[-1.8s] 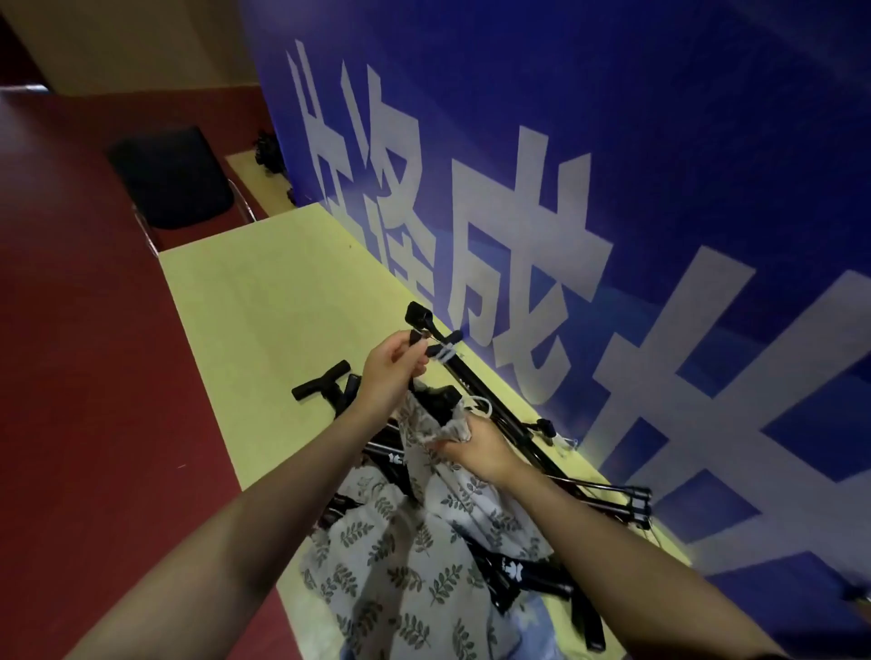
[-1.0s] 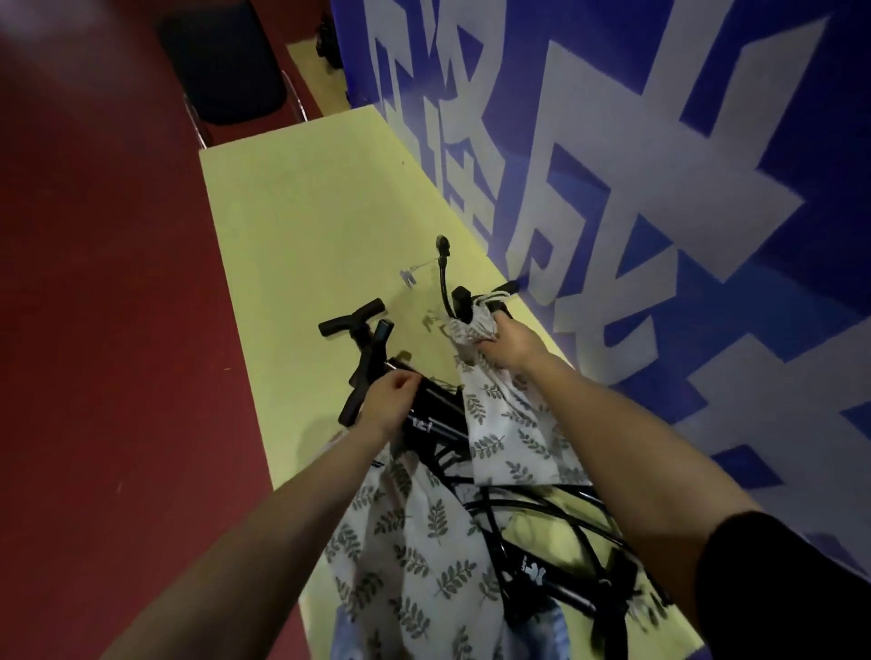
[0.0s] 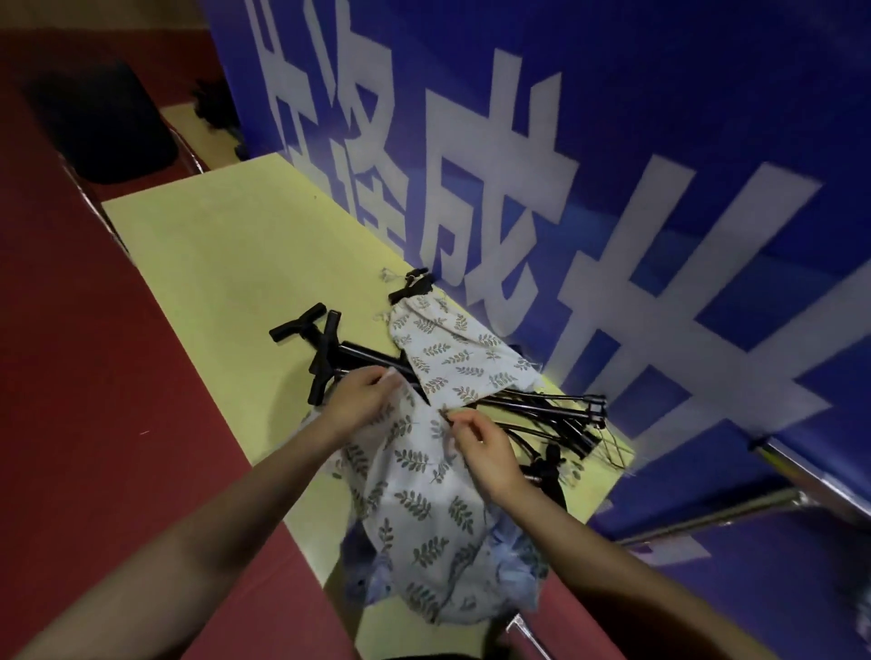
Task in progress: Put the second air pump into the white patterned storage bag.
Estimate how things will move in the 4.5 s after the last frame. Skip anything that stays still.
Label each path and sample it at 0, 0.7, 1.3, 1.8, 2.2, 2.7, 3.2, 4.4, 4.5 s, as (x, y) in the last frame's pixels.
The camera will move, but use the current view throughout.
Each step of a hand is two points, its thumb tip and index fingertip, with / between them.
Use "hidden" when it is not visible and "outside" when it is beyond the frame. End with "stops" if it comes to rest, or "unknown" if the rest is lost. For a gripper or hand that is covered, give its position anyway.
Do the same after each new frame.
white leaf-patterned drawstring bag: (419, 490) (433, 501) (433, 390) (448, 413) (466, 429) (460, 437) (434, 434) (439, 429) (451, 431)
left hand: (399, 370)/(389, 394) (430, 423)/(438, 399) (387, 286)/(396, 302) (451, 356)/(435, 363) (468, 367)/(459, 395) (448, 402)/(442, 434) (403, 398)/(399, 421) (417, 385)/(422, 418) (425, 387)/(429, 416)
right hand: (456, 426)/(446, 423) (464, 428)/(453, 429) (487, 316)/(465, 323) (500, 378)/(506, 395) (601, 430)/(595, 431) (579, 469)/(577, 464) (527, 482)/(530, 465) (524, 442)/(523, 445) (524, 438)/(527, 446)

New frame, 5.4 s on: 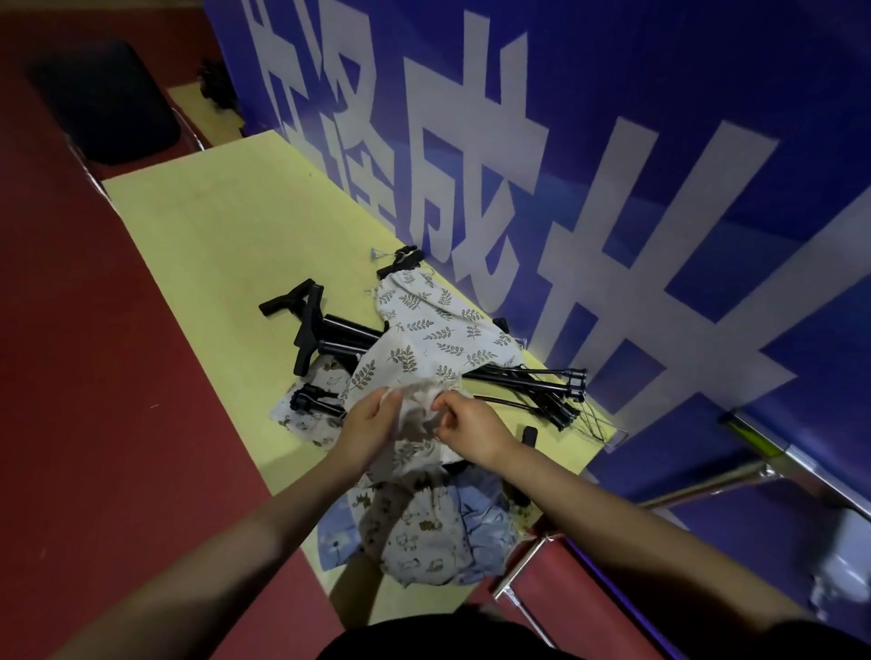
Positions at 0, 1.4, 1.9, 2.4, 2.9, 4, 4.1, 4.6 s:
white leaf-patterned drawstring bag: (438, 320) (438, 320) (438, 323) (431, 323) (427, 292) (438, 308) stops
white leaf-patterned drawstring bag: (406, 408) (373, 312) (389, 400) (394, 406) (395, 411) (376, 413) (380, 412) (394, 384)
black air pump: (347, 350) (347, 350) (347, 350) (347, 350) (347, 350) (384, 307) (387, 301) (415, 259)
left hand: (398, 389)/(396, 417) (325, 225)/(334, 246) (366, 315)/(370, 338) (373, 334)/(368, 357) (367, 339)/(376, 355) (334, 377)/(353, 381) (333, 361)/(353, 364) (360, 292)/(397, 330)
right hand: (440, 428)/(435, 411) (503, 276)/(490, 280) (507, 355)/(502, 366) (469, 354)/(486, 350) (468, 318)/(469, 319) (441, 345)/(466, 368) (447, 324)/(449, 364) (482, 302)/(471, 342)

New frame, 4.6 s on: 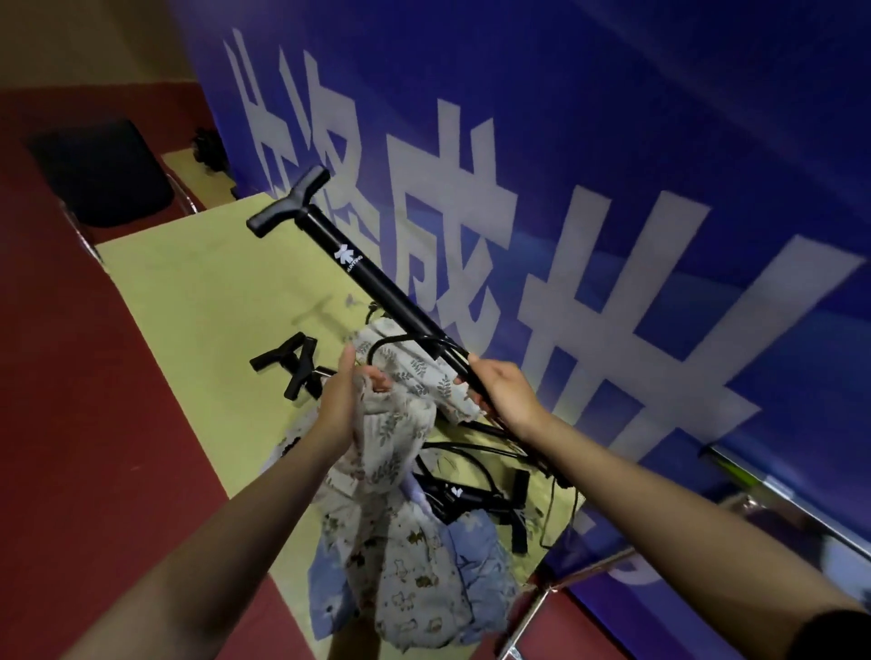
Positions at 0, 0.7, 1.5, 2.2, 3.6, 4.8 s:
white leaf-patterned drawstring bag: (388, 433) (412, 426) (426, 436) (436, 453) (435, 458) (435, 471)
black air pump: (406, 313) (427, 379) (449, 400) (441, 403) (457, 411) (467, 440)
left hand: (354, 344)/(389, 380) (392, 334)/(408, 350) (425, 352)/(419, 368) (430, 376)/(392, 392) (394, 345)/(390, 363) (448, 378)/(430, 388)
right hand: (470, 351)/(461, 388) (550, 406)/(547, 415) (621, 488)/(613, 492) (584, 449)/(570, 452) (519, 423)/(515, 412) (517, 327)/(495, 337)

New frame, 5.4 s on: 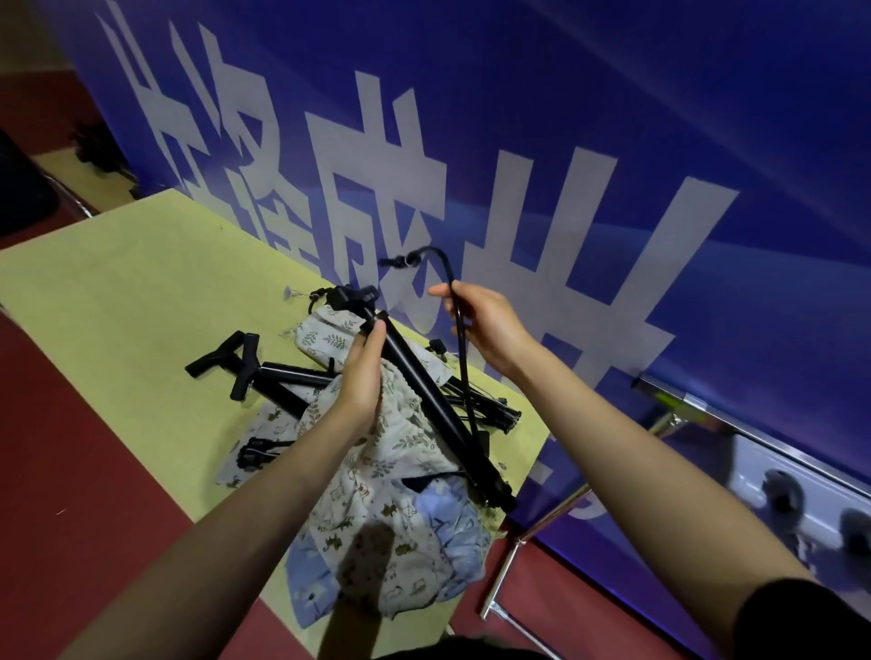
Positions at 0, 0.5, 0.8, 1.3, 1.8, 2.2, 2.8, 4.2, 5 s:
white leaf-patterned drawstring bag: (397, 429) (369, 435) (367, 435) (358, 414) (351, 439) (366, 445) (371, 441) (341, 432) (335, 446)
black air pump: (429, 397) (412, 415) (410, 427) (402, 453) (391, 436) (385, 412) (395, 405) (401, 412) (408, 424)
left hand: (382, 321)/(390, 327) (388, 309)/(422, 344) (400, 313)/(432, 361) (402, 336)/(435, 385) (378, 323)/(416, 365) (335, 332)/(318, 355) (324, 329)/(315, 348) (272, 371)/(290, 366) (317, 381)/(319, 387)
right hand: (454, 284)/(429, 292) (418, 294)/(424, 295) (414, 305)/(421, 304) (419, 327)/(427, 338) (434, 332)/(433, 338) (448, 430)/(444, 460) (458, 433)/(440, 449) (376, 448)/(390, 435) (380, 456)/(393, 446)

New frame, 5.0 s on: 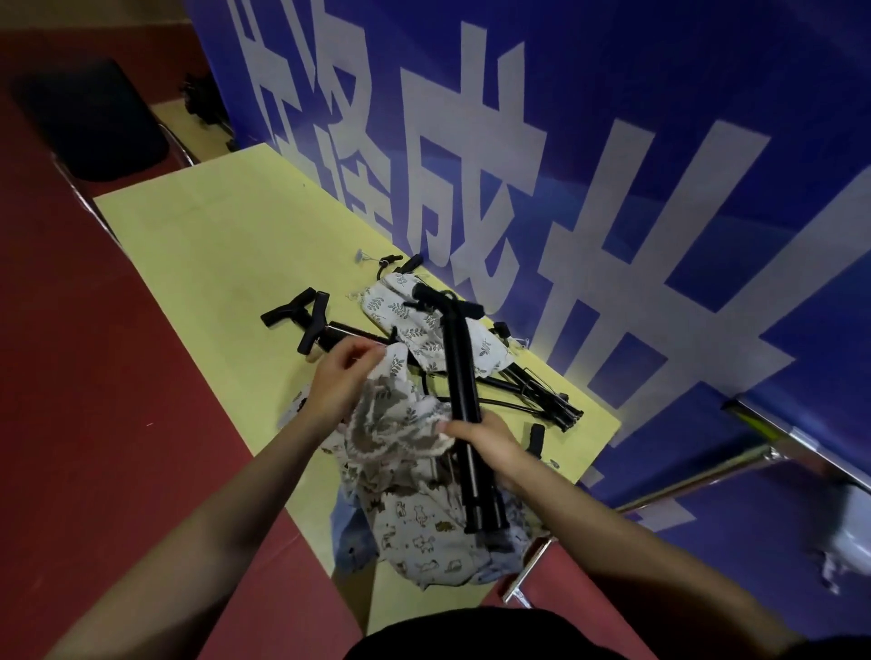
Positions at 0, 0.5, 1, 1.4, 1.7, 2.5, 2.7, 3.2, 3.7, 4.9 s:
white leaf-patterned drawstring bag: (392, 415) (431, 408) (430, 433) (410, 431) (419, 436) (417, 436) (420, 437) (396, 422) (407, 370) (446, 385)
black air pump: (465, 406) (498, 353) (523, 340) (484, 322) (497, 292) (433, 341) (417, 333) (372, 323) (378, 274) (426, 324)
left hand: (382, 349)/(383, 355) (435, 437)/(433, 370) (410, 370)/(408, 396) (405, 343)/(416, 342) (402, 348)/(410, 365) (383, 309)/(418, 317) (391, 297)/(419, 300) (358, 285)/(359, 276) (380, 279)/(371, 246) (404, 251)/(418, 250)
right hand: (434, 432)/(447, 425) (467, 366)/(477, 374) (513, 329)/(499, 354) (466, 324)/(464, 331) (463, 304)/(473, 302) (438, 327)/(438, 324) (433, 324)/(426, 326) (424, 389)/(445, 398) (452, 249)/(454, 260) (443, 265)/(440, 280)

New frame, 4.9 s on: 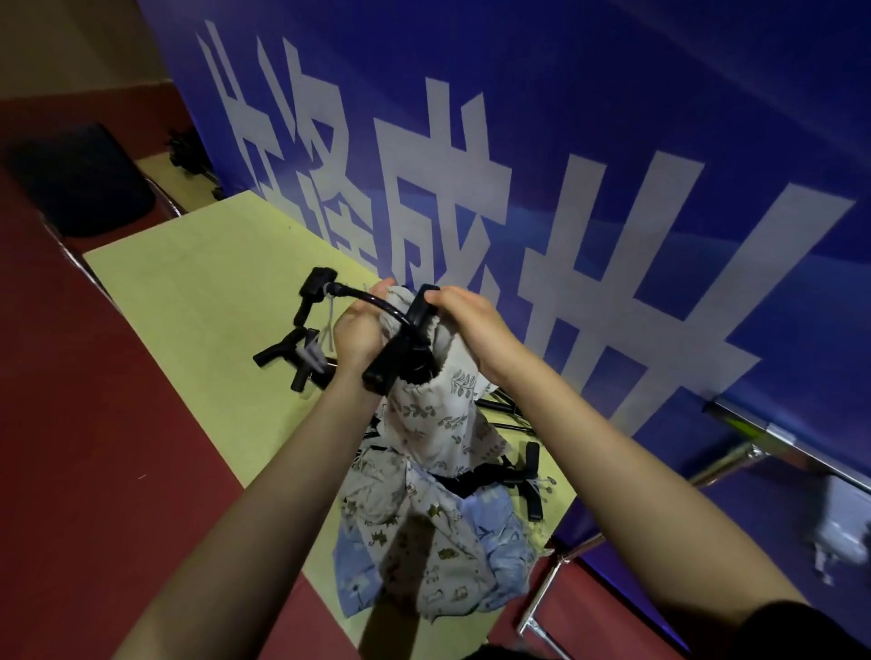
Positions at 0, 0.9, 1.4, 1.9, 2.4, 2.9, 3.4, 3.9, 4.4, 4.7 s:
white leaf-patterned drawstring bag: (435, 408) (439, 389) (431, 406) (446, 405) (478, 409) (491, 407) (494, 404) (494, 389) (512, 358) (559, 356)
black air pump: (412, 351) (437, 298) (412, 314) (430, 324) (469, 322) (490, 328) (501, 324) (490, 290) (496, 258) (497, 254)
left hand: (386, 284)/(399, 283) (421, 271)/(419, 277) (381, 279)/(387, 295) (403, 294)/(408, 299) (454, 292)/(454, 298) (477, 298)/(476, 303) (495, 307)/(489, 304) (472, 258)/(481, 267) (476, 161)/(517, 174) (433, 178)/(460, 196)
right hand: (424, 295)/(422, 310) (476, 276)/(471, 290) (452, 353)/(448, 342) (481, 344)/(479, 345) (532, 350)/(530, 348) (555, 362)/(548, 355) (572, 332)/(566, 320) (576, 294)/(577, 281) (539, 223)/(533, 208) (562, 184)/(550, 166)

